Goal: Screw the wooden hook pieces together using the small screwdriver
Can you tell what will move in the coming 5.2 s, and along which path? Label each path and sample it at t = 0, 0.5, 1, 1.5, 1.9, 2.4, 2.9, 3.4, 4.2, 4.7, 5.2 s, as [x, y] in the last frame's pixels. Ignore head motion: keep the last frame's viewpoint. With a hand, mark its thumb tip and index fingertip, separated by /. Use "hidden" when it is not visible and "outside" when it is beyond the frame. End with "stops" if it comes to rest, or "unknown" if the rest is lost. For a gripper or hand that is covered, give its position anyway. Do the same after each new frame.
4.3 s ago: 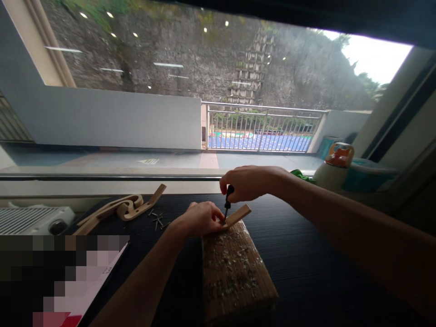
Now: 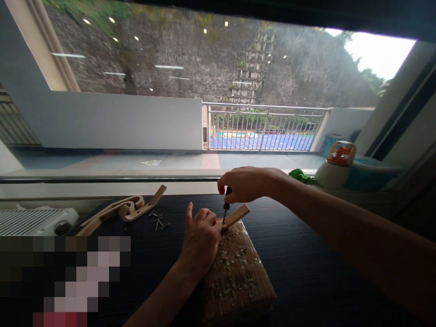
right hand: [229, 202]/[223, 197] [223, 200]/[227, 199] [223, 199]/[228, 201] [227, 199]/[226, 203] [224, 202]/[222, 196] [221, 196]/[228, 198] [229, 201]/[226, 202] [226, 202]/[223, 198] [231, 200]/[225, 200] [224, 201]/[225, 198] [219, 196]/[225, 197]

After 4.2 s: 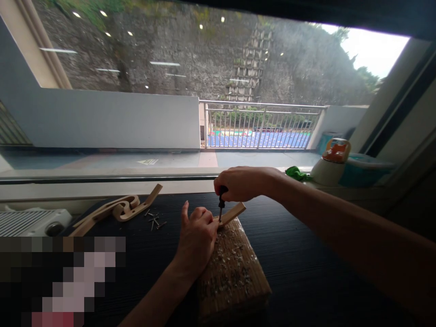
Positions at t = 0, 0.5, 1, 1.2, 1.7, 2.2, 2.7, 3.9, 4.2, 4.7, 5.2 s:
right hand: [226, 198]/[220, 197] [219, 199]/[221, 196] [215, 194]/[221, 195] [219, 197]/[220, 195] [214, 192]/[221, 194] [217, 195]/[221, 198] [223, 197]/[220, 195] [216, 193]/[220, 195] [222, 197]/[218, 198] [220, 200]/[221, 197] [215, 192]/[220, 195]

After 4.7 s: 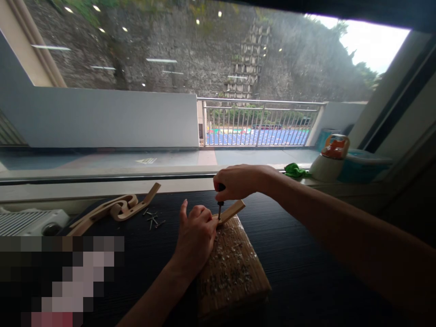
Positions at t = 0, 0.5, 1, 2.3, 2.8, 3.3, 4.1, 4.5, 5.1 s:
small black-handled screwdriver: [221, 200] [219, 200] [222, 190] [222, 197] stops
right hand: [220, 197]/[220, 195] [214, 190]/[219, 193] [217, 180]/[224, 187] [218, 189]/[219, 191] [217, 191]/[216, 193] [217, 192]/[216, 194] [216, 193]/[215, 195] stops

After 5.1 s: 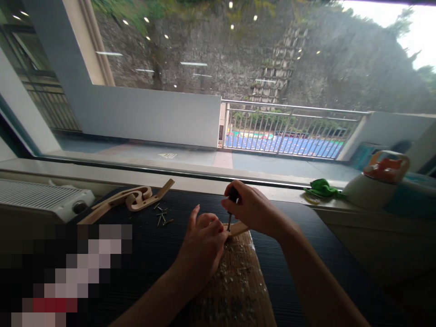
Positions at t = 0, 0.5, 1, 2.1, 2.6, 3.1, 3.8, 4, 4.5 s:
right hand: [225, 201]/[228, 200] [227, 204]/[226, 203] [228, 197]/[228, 194] [229, 205]/[225, 196] [230, 201]/[223, 191] [228, 199]/[225, 191] [231, 197]/[226, 190] [230, 197]/[223, 193] [236, 202]/[231, 203]

